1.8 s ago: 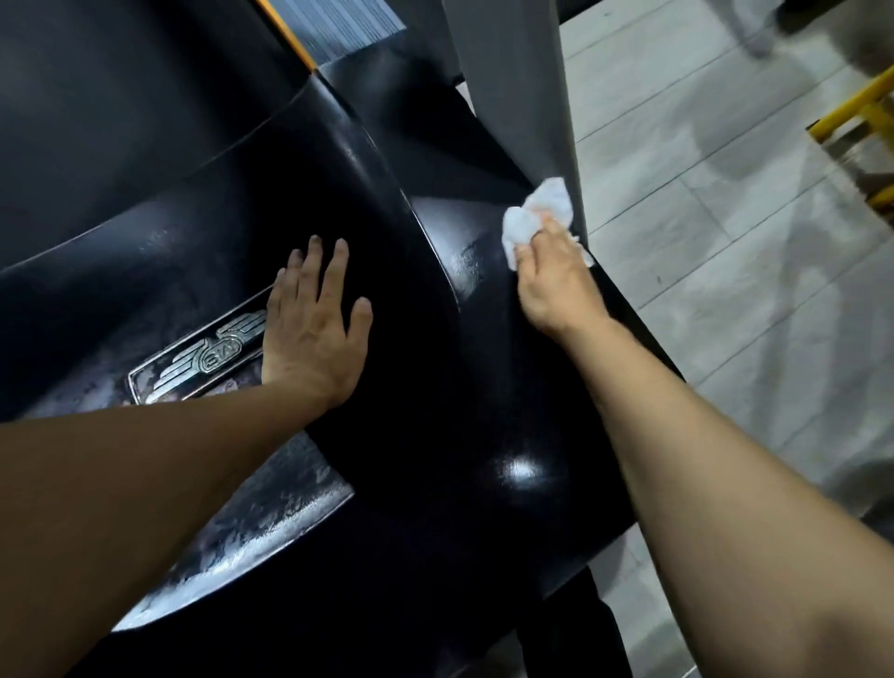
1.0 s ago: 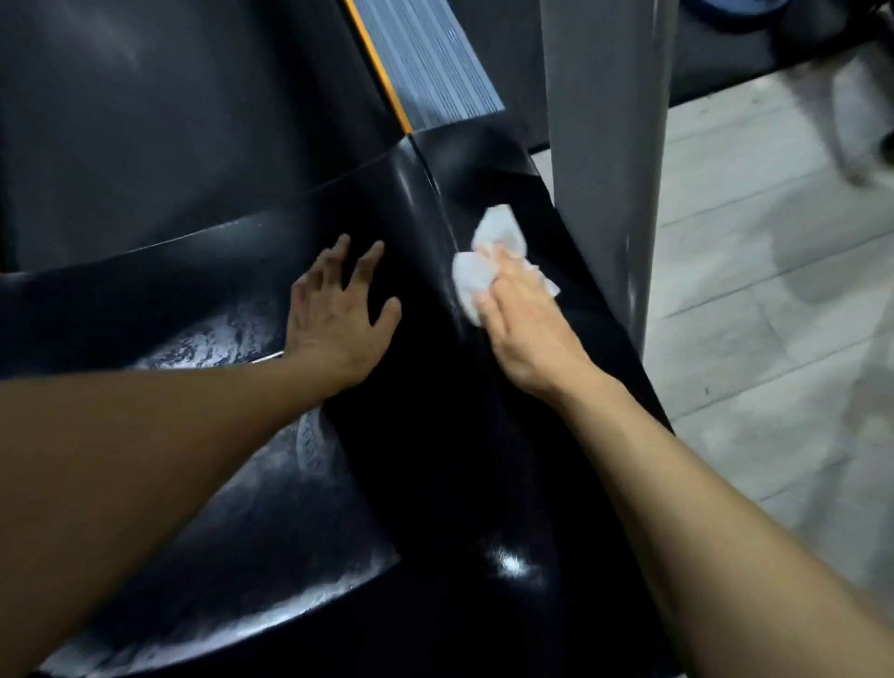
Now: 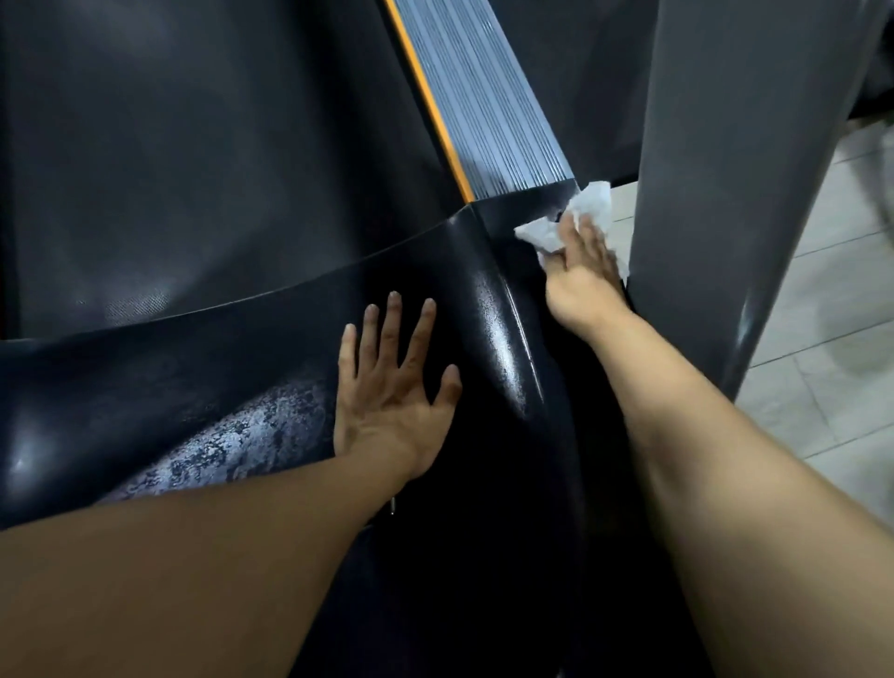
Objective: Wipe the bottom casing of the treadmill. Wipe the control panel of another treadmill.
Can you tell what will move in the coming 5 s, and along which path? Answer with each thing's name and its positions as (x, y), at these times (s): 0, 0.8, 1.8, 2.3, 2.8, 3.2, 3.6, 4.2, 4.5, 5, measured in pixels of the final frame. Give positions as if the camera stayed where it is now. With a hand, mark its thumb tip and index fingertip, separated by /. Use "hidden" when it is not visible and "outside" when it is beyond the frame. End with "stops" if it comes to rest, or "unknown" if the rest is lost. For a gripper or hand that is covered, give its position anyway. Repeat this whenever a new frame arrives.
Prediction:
white cleaning wipe: (573, 224) (563, 189) (612, 518) hidden hidden hidden hidden hidden hidden hidden
left hand: (449, 365)/(424, 295) (448, 365)/(423, 294) (470, 482)/(453, 401) unknown
right hand: (551, 251)/(569, 212) (559, 217)/(551, 181) (616, 560)/(588, 535) unknown

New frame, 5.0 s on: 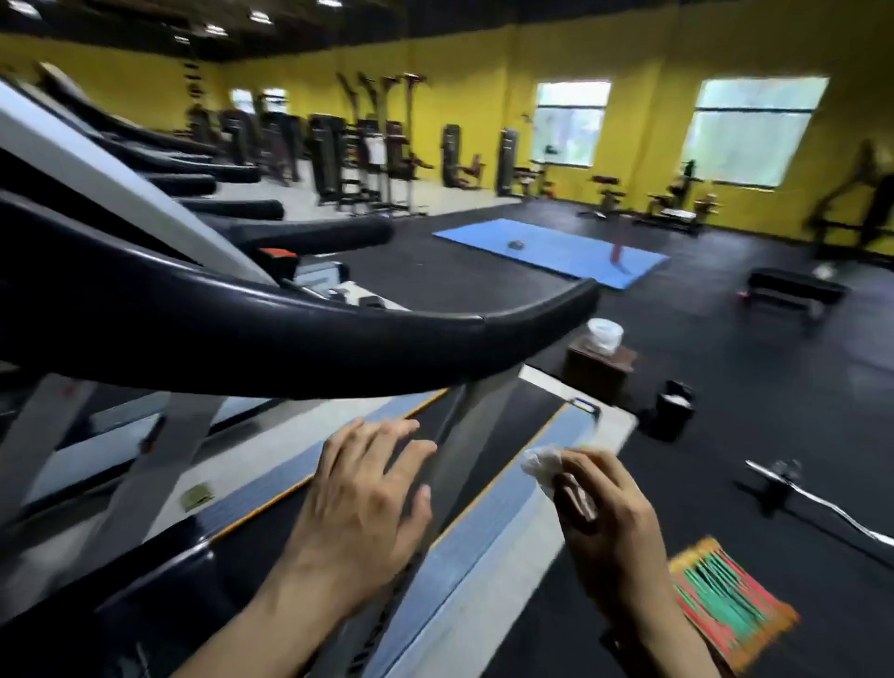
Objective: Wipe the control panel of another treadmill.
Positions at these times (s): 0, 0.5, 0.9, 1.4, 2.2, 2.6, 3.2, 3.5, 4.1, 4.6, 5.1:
white cleaning wipe: (546, 468) (395, 257) (286, 182) (59, 67) outside outside outside outside outside outside (90, 134)
left hand: (418, 490)/(423, 454) (357, 318)/(345, 295) (233, 196)/(202, 182) (119, 162)/(57, 77) (116, 177)/(83, 80) (103, 172)/(37, 59) (91, 171)/(30, 63) (91, 170)/(17, 54) (91, 170)/(15, 60) (77, 168)/(1, 61) (81, 171)/(5, 69)
right hand: (553, 489)/(537, 463) (412, 277)/(404, 258) (306, 195)/(292, 180) (94, 89)/(67, 70) outside outside outside outside outside (10, 92)/outside (116, 159)/(102, 134)

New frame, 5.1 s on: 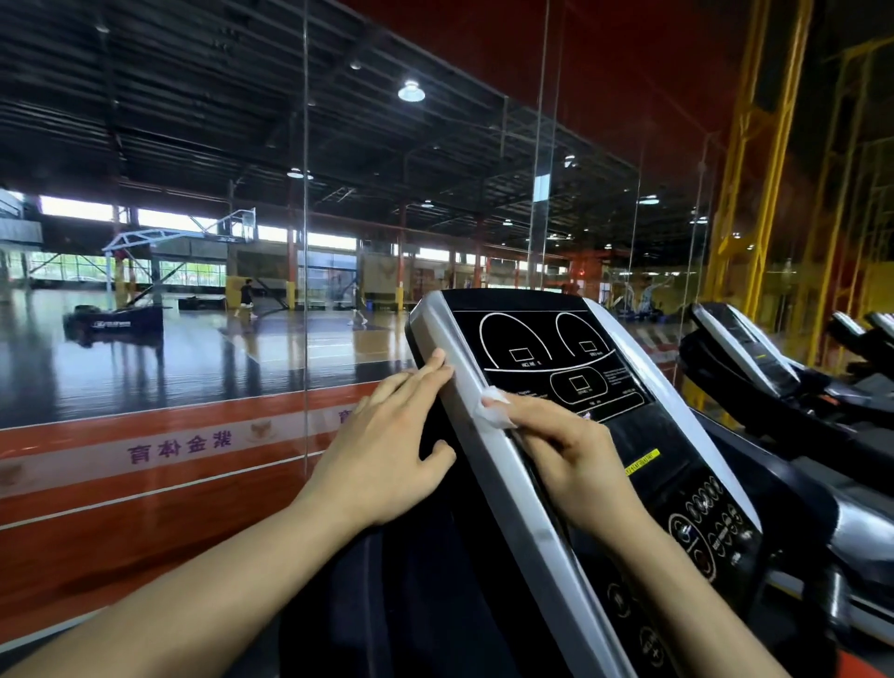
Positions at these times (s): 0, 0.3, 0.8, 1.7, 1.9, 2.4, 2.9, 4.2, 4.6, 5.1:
white cleaning wipe: (494, 408) (531, 350) (535, 373) (530, 422) (577, 407) (600, 443) (617, 421) (578, 501) (677, 530) (691, 505)
left hand: (447, 438)/(454, 356) (444, 436)/(457, 361) (445, 436)/(457, 360) (452, 447)/(481, 366) (449, 448)/(480, 368) (451, 450)/(478, 366) (450, 454)/(474, 362) (508, 572)/(543, 465) (497, 585)/(540, 470) (544, 667)/(575, 565)
right hand: (522, 432)/(490, 412) (545, 366)/(522, 343) (557, 401)/(526, 371) (545, 457)/(514, 426) (590, 441)/(562, 405) (622, 468)/(593, 435) (610, 443)/(607, 420) (597, 537)/(567, 516) (688, 581)/(665, 543) (690, 528)/(673, 499)

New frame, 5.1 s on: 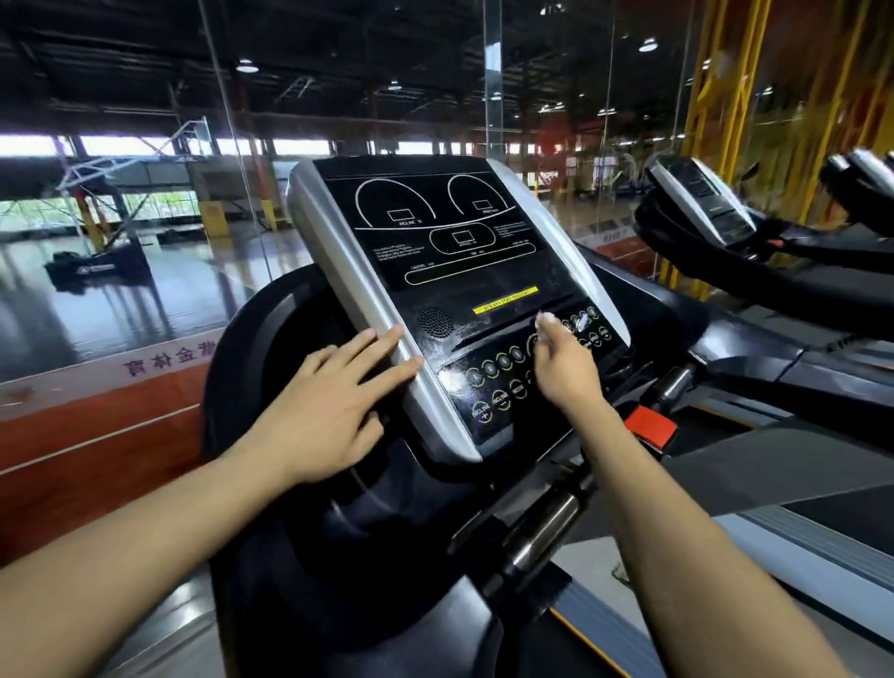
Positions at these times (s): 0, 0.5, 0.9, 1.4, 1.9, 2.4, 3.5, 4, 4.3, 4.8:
white cleaning wipe: (545, 323) (454, 353) (434, 335) (484, 409) (570, 365) (424, 406) (360, 309) (386, 361) (359, 296) (458, 441)
left hand: (376, 419)/(415, 363) (378, 414)/(404, 344) (379, 415)/(404, 342) (382, 414)/(402, 346) (383, 416)/(403, 349) (365, 393)/(372, 337) (315, 375)/(309, 384) (334, 392)/(350, 352) (332, 394)/(332, 377) (330, 387)/(322, 390)
right hand: (540, 339)/(535, 322) (469, 387)/(445, 350) (443, 362)/(431, 338) (498, 431)/(480, 420) (583, 385)/(565, 365) (433, 425)/(414, 402) (364, 304)/(368, 277) (393, 361)/(394, 319) (367, 290)/(369, 256) (463, 455)/(447, 413)

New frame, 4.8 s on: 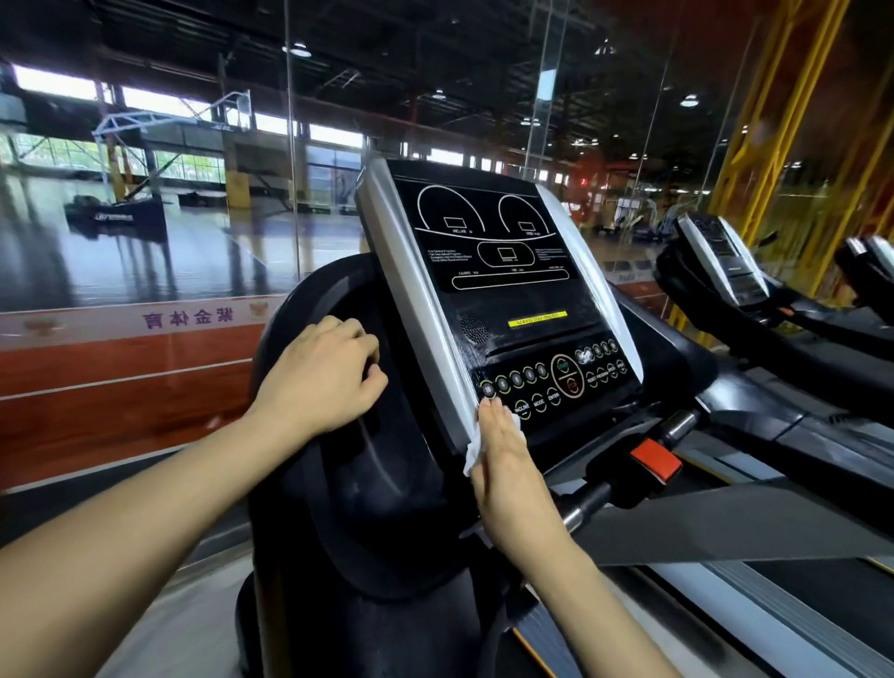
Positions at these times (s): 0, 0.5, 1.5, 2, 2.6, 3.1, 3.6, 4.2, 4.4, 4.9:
white cleaning wipe: (483, 439) (474, 375) (323, 261) (292, 272) (356, 244) (331, 271) (286, 282) (242, 380) (278, 306) (313, 257)
left hand: (376, 368)/(366, 369) (358, 356)/(355, 366) (268, 308)/(295, 279) (273, 313)/(296, 279) (353, 273)/(375, 245) (331, 278)/(356, 258) (323, 301)/(347, 267) (287, 283)/(305, 259) (297, 279)/(316, 246) (301, 288)/(319, 272)
right hand: (486, 452)/(476, 412) (488, 381)/(477, 354) (319, 257)/(321, 248) (293, 280)/(289, 264) (341, 265)/(357, 270) (308, 298)/(341, 286) (280, 316)/(293, 286) (256, 397)/(260, 357) (271, 333)/(282, 305) (304, 252)/(322, 265)

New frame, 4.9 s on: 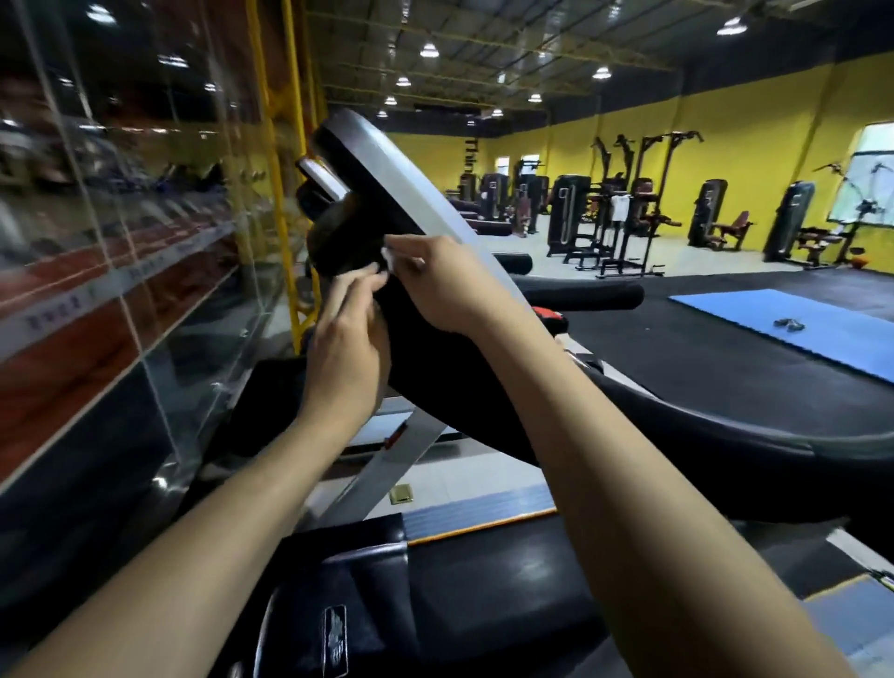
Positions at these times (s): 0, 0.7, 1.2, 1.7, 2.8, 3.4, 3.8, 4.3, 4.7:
white cleaning wipe: (390, 256) (560, 374) (622, 397) (567, 413) (537, 367) (444, 351) (476, 323) (460, 312) (433, 350)
left hand: (359, 309)/(383, 276) (476, 350)/(463, 303) (469, 348)/(461, 308) (434, 374)/(451, 311) (488, 351)/(464, 310) (554, 349)/(506, 300) (558, 346)/(504, 303) (566, 335)/(502, 303) (553, 350)/(497, 305)
right hand: (391, 252)/(394, 263) (565, 394)/(548, 351) (615, 441)/(607, 390) (569, 471)/(529, 421) (539, 368)/(527, 357) (457, 366)/(428, 332) (498, 344)/(462, 313) (474, 309)/(443, 280) (445, 353)/(416, 318)

